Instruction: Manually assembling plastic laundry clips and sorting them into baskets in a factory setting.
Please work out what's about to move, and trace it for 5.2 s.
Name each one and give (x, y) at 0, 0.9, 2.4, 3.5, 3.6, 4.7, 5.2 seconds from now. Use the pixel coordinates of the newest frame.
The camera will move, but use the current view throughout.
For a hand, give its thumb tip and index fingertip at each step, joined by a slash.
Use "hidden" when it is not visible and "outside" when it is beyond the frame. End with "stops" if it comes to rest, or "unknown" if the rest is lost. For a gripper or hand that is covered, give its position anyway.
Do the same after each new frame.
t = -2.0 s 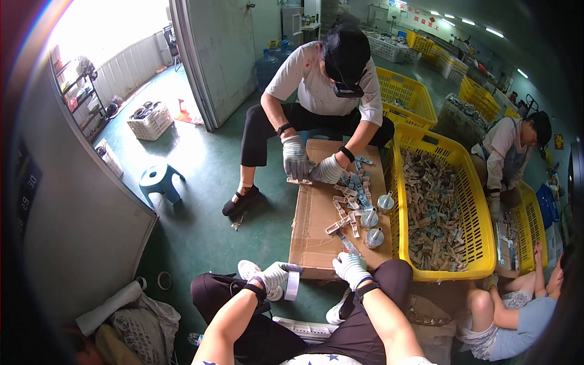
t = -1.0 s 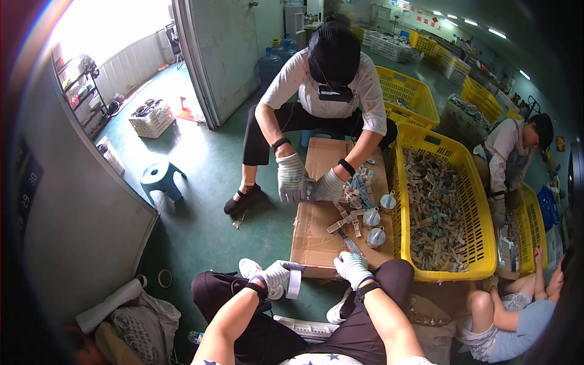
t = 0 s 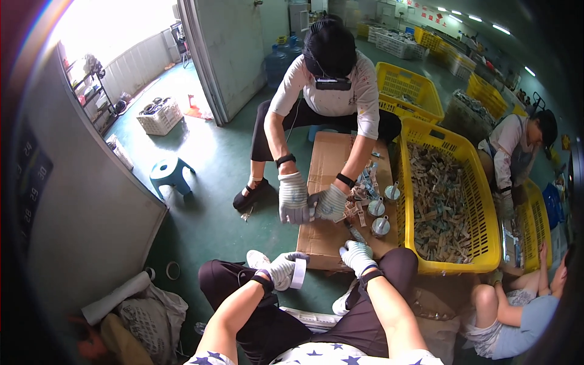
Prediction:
white tape roll: (298, 273) (301, 271) (308, 283) (310, 264) (315, 260) (322, 229) (323, 228)
metal utility knife: (357, 236) (353, 233) (315, 254) (365, 238) stops
left hand: (307, 266)/(309, 261) (307, 262)/(309, 260) (314, 274)/(315, 267) (308, 262)/(313, 249) (309, 257)/(315, 243) (317, 144)/(302, 137) (324, 143)/(299, 134)
right hand: (344, 249)/(348, 249) (345, 248)/(348, 247) (321, 257)/(323, 255) (335, 245)/(340, 232) (328, 249)/(328, 240) (328, 244)/(312, 245) (328, 241)/(314, 237)

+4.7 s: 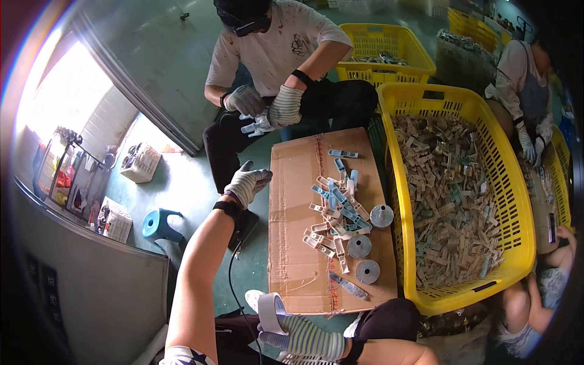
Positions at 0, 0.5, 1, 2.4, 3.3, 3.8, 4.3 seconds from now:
white tape roll: (271, 313) (275, 307) hidden (271, 308) (271, 308) (268, 310) (286, 292)
left hand: (266, 173)/(252, 164) (274, 168)/(248, 161) (274, 166)/(249, 156) (273, 164)/(245, 161) (272, 163)/(245, 159) (270, 165)/(242, 162) (236, 176)/(230, 172)
right hand: (275, 337)/(263, 331) (279, 327)/(267, 317) unknown

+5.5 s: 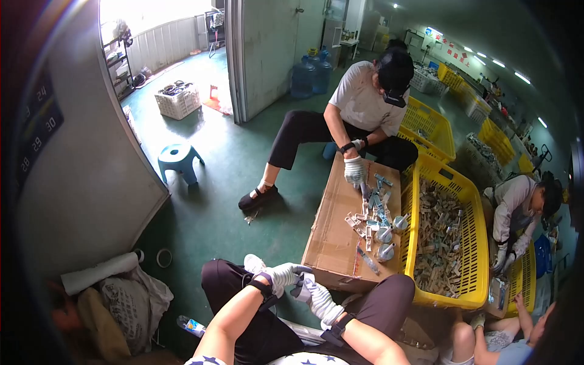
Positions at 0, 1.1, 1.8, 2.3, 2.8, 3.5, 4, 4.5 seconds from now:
metal utility knife: (369, 261) (359, 252) stops
right hand: (309, 281)/(299, 281) (359, 264)/(363, 258) (354, 266)/(358, 255) (351, 265)/(356, 256) stops

